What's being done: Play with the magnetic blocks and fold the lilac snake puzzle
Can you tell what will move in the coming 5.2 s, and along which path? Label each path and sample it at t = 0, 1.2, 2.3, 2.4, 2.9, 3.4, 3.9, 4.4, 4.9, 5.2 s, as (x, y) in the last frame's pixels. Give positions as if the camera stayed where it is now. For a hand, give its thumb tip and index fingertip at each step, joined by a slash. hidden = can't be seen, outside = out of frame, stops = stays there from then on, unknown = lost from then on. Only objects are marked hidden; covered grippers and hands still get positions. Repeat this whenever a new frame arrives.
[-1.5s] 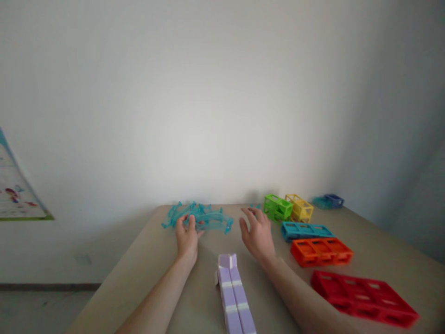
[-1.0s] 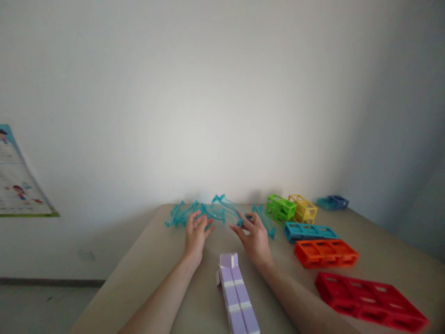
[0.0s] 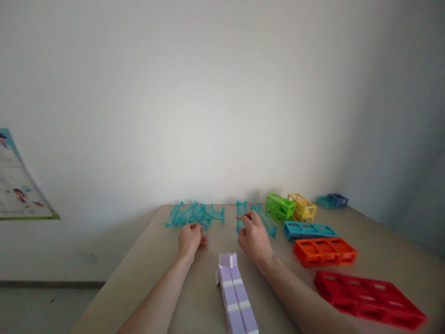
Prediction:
curved translucent teal track: hidden (207, 216) (207, 224) (209, 224) (215, 226) (216, 227) (218, 229) (218, 231) (218, 230) (215, 226)
left hand: (202, 224)/(201, 225) (203, 221)/(203, 219) (210, 221)/(208, 223) (211, 222)/(209, 224) (215, 227)/(220, 225) (221, 228)/(221, 232) (224, 230)/(224, 234) (223, 236)/(223, 237) (220, 234)/(221, 234) unknown
right hand: (245, 229)/(236, 218) (214, 222)/(213, 223) (219, 228)/(213, 234) (223, 224)/(215, 236) (223, 231)/(219, 229) (224, 222)/(225, 229) (224, 223)/(223, 230) (223, 223)/(226, 233) (225, 223)/(225, 233) (232, 224)/(229, 215)

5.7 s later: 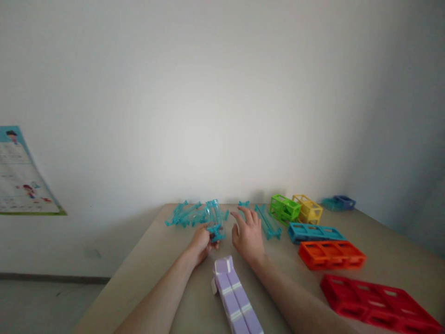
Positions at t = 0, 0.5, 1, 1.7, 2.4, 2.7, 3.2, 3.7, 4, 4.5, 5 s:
curved translucent teal track: (214, 220) (217, 218) (222, 218) (223, 220) (230, 215) stops
curved translucent teal track: hidden hidden hidden (212, 217) (213, 220) (211, 219) (199, 210) (230, 208) (227, 210) (219, 213) (219, 214)
left hand: (218, 228)/(220, 224) (216, 221)/(217, 224) (219, 221)/(221, 224) (201, 231)/(207, 217) (203, 229)/(208, 223) (204, 227)/(207, 223) (196, 218)/(197, 215) (220, 226)/(223, 221) (208, 223)/(211, 215) (197, 224)/(199, 212) (200, 221)/(201, 217)
right hand: (239, 228)/(230, 215) (225, 226)/(224, 231) (221, 231)/(228, 233) (225, 233)/(227, 228) (235, 231)/(225, 227) (234, 233)/(225, 228) (230, 232)/(224, 227) (224, 223)/(227, 213) (226, 221)/(229, 216) (220, 227)/(225, 220) (220, 228)/(224, 222)

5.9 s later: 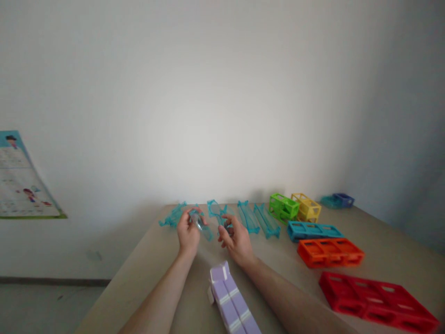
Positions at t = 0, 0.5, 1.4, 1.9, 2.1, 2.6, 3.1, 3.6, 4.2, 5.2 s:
curved translucent teal track: (218, 212) (214, 228) (213, 230) (211, 237) (211, 236) (200, 223) (209, 223) (229, 207) (228, 215) (230, 213)
curved translucent teal track: (201, 224) (201, 238) (204, 231) (208, 241) (207, 239) (197, 227) (207, 227) (224, 213) (205, 215) (209, 218)
left hand: (201, 216)/(197, 210) (194, 211)/(205, 212) (210, 216)/(214, 214) (216, 221)/(218, 224) (215, 220)/(218, 222) (199, 215)/(204, 209) (205, 214)/(214, 215) (218, 223)/(217, 219) (202, 218)/(200, 219) (189, 229)/(191, 224)
right hand: (221, 227)/(221, 218) (219, 230)/(218, 216) (218, 230)/(217, 217) (227, 235)/(213, 220) (227, 235)/(214, 225) (223, 232)/(214, 225) (213, 237)/(215, 236) (228, 224)/(224, 223) (228, 229)/(222, 226) (230, 230)/(222, 230)

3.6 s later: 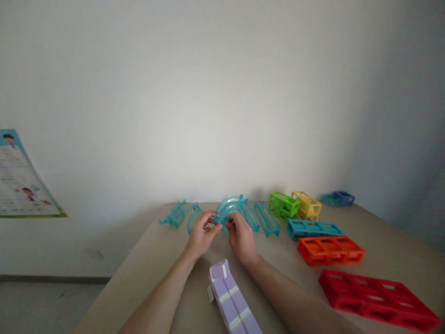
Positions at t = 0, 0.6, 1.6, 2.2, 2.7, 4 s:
curved translucent teal track: (224, 212) (205, 214) (209, 217) stops
curved translucent teal track: (176, 216) (176, 216) (180, 215) (192, 201) (188, 200) (193, 194)
left hand: (218, 222)/(217, 218) (202, 216)/(200, 217) (189, 227)/(191, 222) (190, 214)/(190, 211) (188, 213)/(187, 210) (197, 214)/(194, 211)
right hand: (228, 223)/(224, 221) (228, 228)/(222, 224) (231, 228)/(222, 228) (222, 227)/(216, 225) (222, 227)/(216, 225) (216, 230)/(214, 213)

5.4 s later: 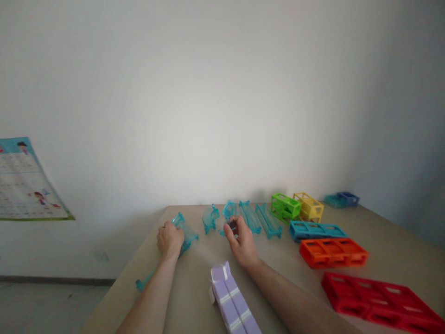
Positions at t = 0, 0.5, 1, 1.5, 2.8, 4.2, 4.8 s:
curved translucent teal track: (181, 225) (167, 213) (175, 212) (186, 212) (191, 219) (182, 215) (174, 216)
straight translucent teal track: (187, 236) (180, 241) (188, 242) (198, 243) (204, 242) stops
left hand: (177, 228)/(175, 225) (167, 216)/(165, 214) unknown
right hand: (226, 225)/(229, 224) (227, 225)/(228, 225) (225, 227)/(226, 226) (224, 227)/(225, 228) (214, 233)/(215, 239) (223, 224)/(219, 236) (219, 227)/(218, 237)

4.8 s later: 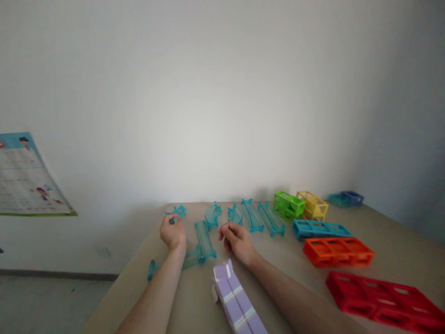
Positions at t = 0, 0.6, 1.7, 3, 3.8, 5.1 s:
curved translucent teal track: (177, 213) (188, 212) stops
straight translucent teal track: (204, 241) (204, 241) (206, 233) (228, 214) (215, 227) (217, 230)
straight translucent teal track: (177, 263) (177, 263) (177, 263) (208, 243) (216, 232) (216, 233)
left hand: (180, 216)/(176, 217) (195, 223)/(196, 221) (196, 215)/(196, 210) (206, 217)/(203, 220) (209, 218)/(209, 210) (210, 219)/(211, 213)
right hand: (222, 225)/(221, 235) (219, 230)/(218, 237) (213, 237)/(212, 241) (229, 223)/(231, 233) (220, 239)/(224, 245) (217, 238)/(221, 242)

